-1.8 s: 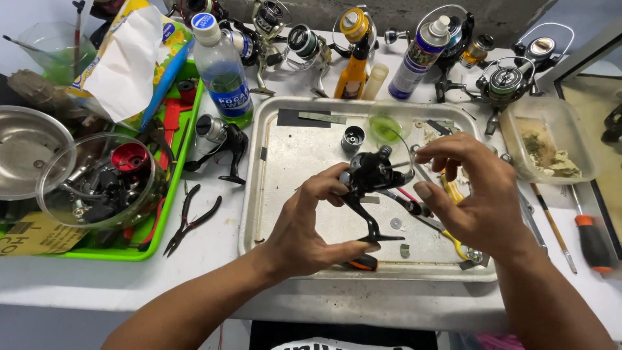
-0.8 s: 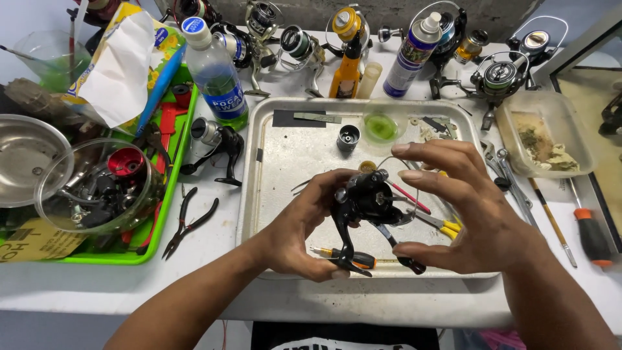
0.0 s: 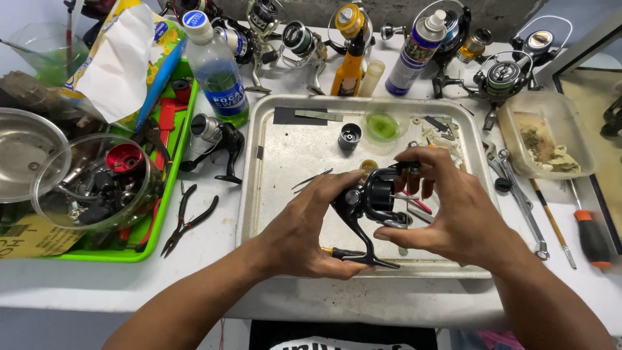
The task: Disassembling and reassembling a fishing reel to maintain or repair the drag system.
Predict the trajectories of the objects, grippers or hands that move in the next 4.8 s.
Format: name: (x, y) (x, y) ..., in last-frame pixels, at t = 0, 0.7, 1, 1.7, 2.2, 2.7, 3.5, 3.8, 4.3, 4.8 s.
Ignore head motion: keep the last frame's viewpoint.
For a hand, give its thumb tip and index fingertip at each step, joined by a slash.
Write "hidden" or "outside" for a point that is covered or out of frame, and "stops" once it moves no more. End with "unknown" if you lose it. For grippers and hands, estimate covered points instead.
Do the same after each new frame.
black spinning fishing reel: (369, 201) (353, 193) (331, 163) (328, 164) (329, 162) stops
left hand: (367, 270)/(357, 173) (361, 256)/(337, 150) (324, 209)/(293, 122) (320, 206)/(290, 121) (323, 205)/(297, 123) (333, 201)/(303, 126) (329, 195)/(306, 128) (331, 199)/(311, 129) (331, 200)/(308, 130) (330, 204)/(307, 129)
right hand: (380, 238)/(401, 160) (402, 231)/(394, 144) (386, 187)/(397, 167) (359, 238)/(371, 234) (387, 235)/(394, 241) (400, 155)/(403, 156) (375, 173)/(377, 174) (391, 156)/(391, 151) (367, 225)/(380, 221) (373, 230)/(391, 232)

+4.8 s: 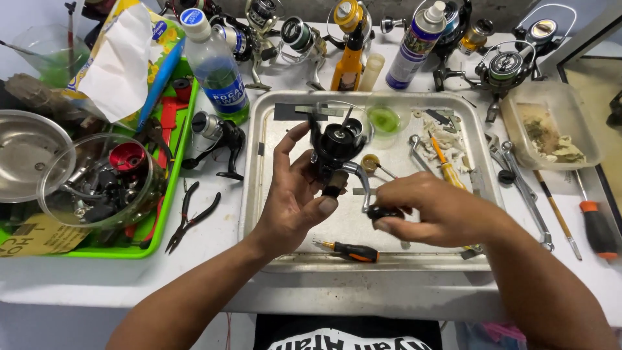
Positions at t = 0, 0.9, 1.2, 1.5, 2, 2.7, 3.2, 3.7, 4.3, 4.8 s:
left hand: (333, 199)/(309, 124) (340, 206)/(315, 131) (339, 210)/(316, 132) (338, 206)/(316, 131) (341, 214)/(318, 135) (328, 203)/(304, 127) (327, 205)/(303, 126) (326, 201)/(299, 122) (329, 213)/(312, 129) (330, 216)/(312, 129)
right hand: (377, 224)/(395, 226) (364, 218)/(377, 221) (403, 158)/(405, 159) (385, 229)/(400, 231) (410, 213)/(400, 220) (379, 230)/(386, 235) (386, 169)/(388, 175) (392, 271)/(398, 260) (405, 150)/(406, 144) (413, 155)/(412, 143)

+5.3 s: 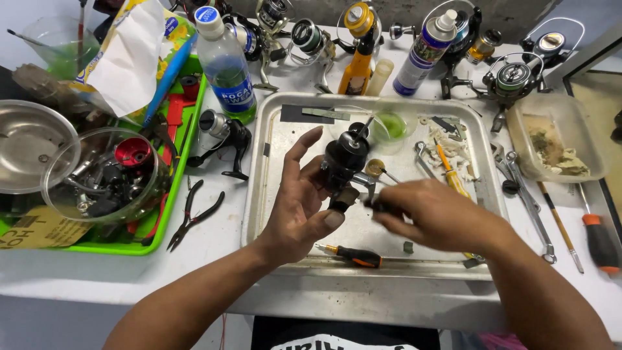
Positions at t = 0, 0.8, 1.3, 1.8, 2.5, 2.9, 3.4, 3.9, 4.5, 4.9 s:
left hand: (339, 213)/(320, 131) (336, 210)/(317, 129) (332, 211)/(297, 116) (335, 206)/(297, 118) (342, 216)/(319, 127) (338, 205)/(307, 120) stops
right hand: (376, 222)/(384, 222) (425, 161)/(413, 161) (406, 311)/(396, 285) (404, 220)/(418, 207) (420, 324)/(401, 292) (444, 348)/(418, 302) (399, 207)/(418, 172) (383, 224)/(394, 216) (405, 309)/(398, 278) (396, 226)/(411, 193)

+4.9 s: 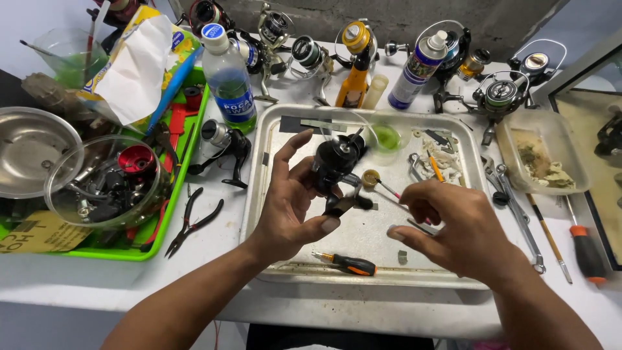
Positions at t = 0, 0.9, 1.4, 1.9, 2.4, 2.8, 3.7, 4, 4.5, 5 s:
black spinning fishing reel: (335, 166) (334, 162) (333, 154) (340, 164) (337, 150) (342, 149) (344, 174) (356, 188) (347, 180) (343, 175)
left hand: (336, 219)/(310, 134) (330, 215)/(295, 123) (331, 207)/(295, 121) (339, 214)/(309, 128) (334, 203)/(310, 125) (338, 202)/(312, 125) (347, 226)/(316, 136) (354, 247)/(326, 141) (356, 245)/(318, 144) (338, 193)/(321, 144)
right hand: (390, 234)/(404, 203) (416, 335)/(396, 305) (423, 335)/(398, 303) (401, 201)/(398, 188) (430, 256)/(415, 255) (454, 202)/(458, 204) (370, 233)/(379, 237) (396, 191)/(392, 192) (412, 222)/(408, 225) (389, 237)/(390, 238)

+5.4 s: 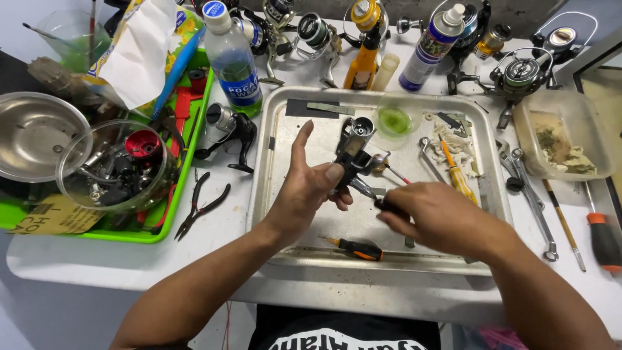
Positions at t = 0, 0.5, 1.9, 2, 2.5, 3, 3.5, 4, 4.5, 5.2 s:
black spinning fishing reel: (351, 160) (346, 159) (357, 167) (358, 165) (355, 164) (356, 163) (360, 165) (360, 172) (355, 165) (361, 173)
left hand: (337, 170)/(316, 127) (346, 179)/(309, 122) (356, 213)/(323, 124) (360, 216)/(324, 123) (350, 215)/(323, 124) (355, 216)/(328, 125) (357, 223)/(332, 128) (359, 232)/(334, 131) (367, 226)/(328, 125) (361, 240)/(334, 131)
right hand: (385, 216)/(393, 213) (372, 230)/(390, 234) (381, 214)/(396, 217) (400, 238)/(419, 243) (415, 221)/(415, 236) (416, 232)/(423, 236) (429, 217)/(420, 221) (440, 210)/(429, 216) (394, 236)/(406, 233) (429, 181)/(418, 181)

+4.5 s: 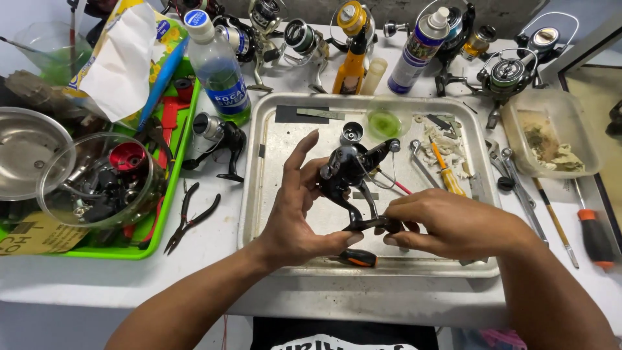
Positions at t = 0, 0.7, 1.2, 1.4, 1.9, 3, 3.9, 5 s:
black spinning fishing reel: (345, 172) (352, 181) (353, 179) (349, 177) (350, 179) (337, 165) (341, 171) (335, 162)
left hand: (359, 235)/(316, 133) (353, 251)/(322, 139) (351, 254)/(321, 138) (351, 242)/(315, 136) (353, 246)/(317, 135) (338, 218)/(303, 128) (337, 236)/(307, 132) (334, 220)/(301, 128)
right hand: (387, 242)/(400, 239) (420, 186)/(409, 185) (404, 181)/(397, 177) (392, 253)/(415, 250) (426, 190)/(413, 202) (422, 223)/(434, 221) (392, 179)/(390, 170) (439, 206)/(446, 214)

